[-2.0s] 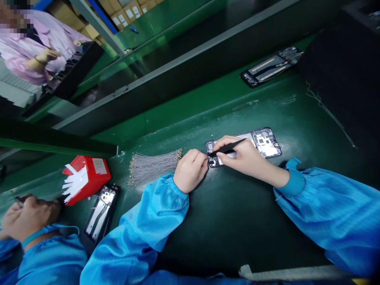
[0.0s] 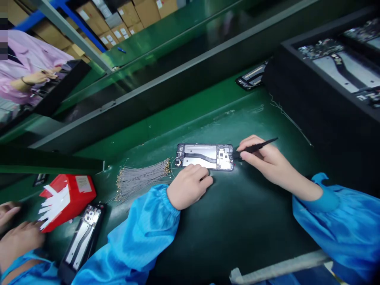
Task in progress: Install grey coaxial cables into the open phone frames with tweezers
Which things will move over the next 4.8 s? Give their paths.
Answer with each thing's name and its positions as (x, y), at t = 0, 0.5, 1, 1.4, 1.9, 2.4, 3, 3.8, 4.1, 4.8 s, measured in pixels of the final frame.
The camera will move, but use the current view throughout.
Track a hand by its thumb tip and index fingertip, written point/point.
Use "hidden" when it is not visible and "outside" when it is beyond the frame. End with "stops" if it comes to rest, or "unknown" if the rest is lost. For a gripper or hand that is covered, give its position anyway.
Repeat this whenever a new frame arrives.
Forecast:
black tweezers: (256, 147) (256, 150) (257, 157) (256, 159) (255, 159) (250, 173) (236, 155) (227, 151) stops
grey coaxial cable: (173, 171) (182, 166) (208, 167) (213, 167) (213, 167) (213, 168) hidden hidden hidden hidden
left hand: (210, 181)/(207, 183) (192, 175)/(193, 182) (219, 172)/(218, 173) (221, 171)/(219, 174) (222, 172)/(219, 174) (222, 172)/(220, 172) (221, 166)/(223, 166) (221, 176)/(228, 172) (216, 175)/(224, 172) (212, 172)/(222, 170)
right hand: (242, 153)/(239, 152) (241, 156)/(238, 154) (238, 162)/(243, 164) (237, 165)/(237, 166) (237, 165)/(237, 165) (236, 172)/(235, 178) (230, 166)/(224, 156) (231, 164)/(220, 153) stops

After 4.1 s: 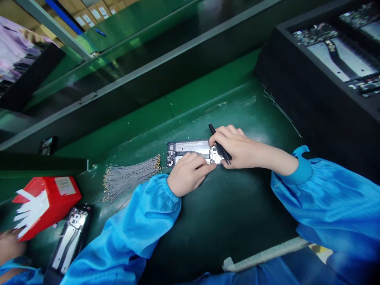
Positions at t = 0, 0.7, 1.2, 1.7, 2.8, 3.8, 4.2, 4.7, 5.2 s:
black tweezers: (220, 145) (219, 144) (217, 142) (212, 143) (208, 146) (212, 110) (316, 40) (285, 69) (260, 92)
open phone frame: (197, 154) (194, 153) (193, 154) (192, 155) (193, 155) (208, 80) stops
open phone frame: (338, 58) (338, 58) (338, 58) (338, 58) (338, 58) (338, 58) (338, 58) (337, 40) (262, 95)
left hand: (208, 169)/(216, 166) (204, 167)/(214, 164) (200, 166)/(209, 166) (200, 168)/(209, 170) (198, 166)/(203, 170) (194, 163)/(200, 162) (196, 163)/(203, 163) (161, 162)/(161, 158) (167, 160)/(168, 161)
right hand: (223, 159)/(213, 147) (221, 159)/(213, 146) (214, 159)/(211, 145) (212, 160)/(207, 146) (211, 159)/(204, 148) (208, 123)/(206, 114) (327, 30)/(334, 11) (322, 22)/outside unknown

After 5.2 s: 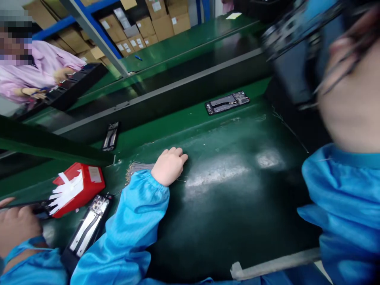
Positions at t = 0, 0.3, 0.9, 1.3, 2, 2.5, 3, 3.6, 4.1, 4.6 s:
black tweezers: (270, 112) (260, 120) (220, 158) (218, 150) (224, 151) (222, 161) (224, 151) stops
open phone frame: (272, 115) (244, 131) (217, 148) (234, 152) (235, 157) stops
left hand: (183, 163)/(184, 164) (198, 161)/(199, 162) (199, 160)/(199, 161) (202, 159)/(202, 162) (202, 162)/(202, 165) (204, 164)/(202, 167) stops

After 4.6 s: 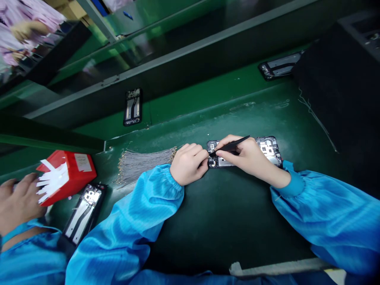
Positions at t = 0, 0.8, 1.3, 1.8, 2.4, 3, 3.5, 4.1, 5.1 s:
black tweezers: (231, 146) (229, 160) (294, 150) (293, 164) (289, 166) (286, 185) (289, 165) (257, 158) (251, 152)
open phone frame: (245, 152) (244, 153) (230, 151) (224, 151) stops
grey coaxial cable: hidden hidden (224, 182) (230, 165) (233, 167) (233, 167) hidden hidden hidden
left hand: (207, 157)/(205, 161) (204, 157)/(202, 158) (220, 176)/(216, 178) (235, 169)/(231, 170) (236, 169)/(231, 171) (236, 170)/(231, 171) (236, 166)/(233, 168) (235, 163)/(241, 162) (232, 177)/(244, 173)
right hand: (218, 152)/(217, 151) (223, 157)/(221, 159) (275, 155)/(275, 154) (268, 167)/(266, 166) (266, 170)/(263, 168) (266, 181)/(261, 180) (266, 167)/(257, 161) (250, 167)/(243, 155) (249, 166)/(241, 151)

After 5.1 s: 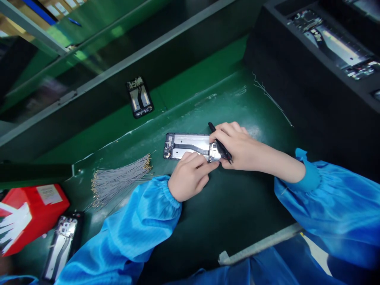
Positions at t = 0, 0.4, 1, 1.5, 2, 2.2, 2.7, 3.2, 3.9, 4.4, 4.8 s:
black tweezers: (220, 143) (220, 144) (221, 142) (219, 142) (216, 141) (215, 140) (213, 144) (210, 144) (218, 130) (216, 127) (219, 125)
open phone frame: (195, 148) (195, 148) (192, 148) (192, 148) (192, 149) (191, 150) (189, 152) (188, 153) (191, 153) (123, 97) (129, 90)
open phone frame: (140, 97) (140, 97) (140, 97) (140, 97) (140, 97) (140, 97) (140, 97) (140, 97) (140, 97) (140, 97) (183, 64)
left hand: (207, 171)/(219, 164) (203, 165)/(214, 163) (201, 162)/(211, 162) (200, 161)/(210, 163) (197, 161)/(207, 162) (197, 161)/(207, 165) (197, 161)/(205, 165) (197, 158)/(203, 160) (203, 166)/(208, 141) (167, 99)/(155, 80) (204, 92)/(200, 89)
right hand: (222, 157)/(212, 145) (222, 157)/(213, 145) (220, 158)/(213, 144) (216, 158)/(212, 143) (213, 157)/(210, 142) (213, 157)/(210, 142) (210, 159)/(206, 146) (209, 158)/(206, 146) (211, 139)/(210, 133) (209, 133)/(209, 127) (211, 130)/(210, 125)

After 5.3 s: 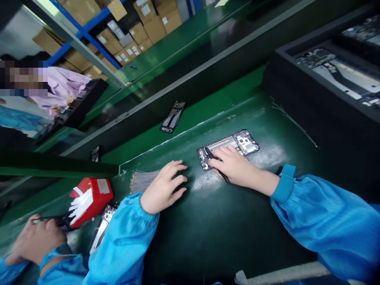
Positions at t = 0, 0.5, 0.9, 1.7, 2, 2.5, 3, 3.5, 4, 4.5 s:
black tweezers: (217, 165) (215, 169) (218, 156) (220, 151) (220, 152) (219, 155) (231, 149) (260, 146) (269, 155) (263, 158)
open phone frame: (228, 150) (230, 157) (226, 157) (227, 155) (229, 155) (230, 155) (229, 155) (219, 158) (213, 158) (210, 159)
grey coaxial cable: hidden hidden hidden hidden hidden hidden hidden (221, 188) (221, 169) (219, 170)
left hand: (184, 185)/(187, 181) (191, 175)/(192, 176) (202, 165)/(203, 167) (201, 162)/(202, 164) (202, 163)/(203, 165) (202, 163)/(203, 165) (199, 167)/(205, 167) (211, 179)/(211, 181) (225, 173)/(225, 175) (219, 171)/(219, 174)
right hand: (216, 167)/(212, 166) (212, 169)/(209, 170) (208, 160)/(204, 159) (210, 156)/(209, 156) (210, 156)/(208, 156) (210, 159)/(207, 158) (224, 151)/(221, 152) (250, 151)/(249, 152) (253, 158)/(250, 155) (247, 162)/(245, 162)

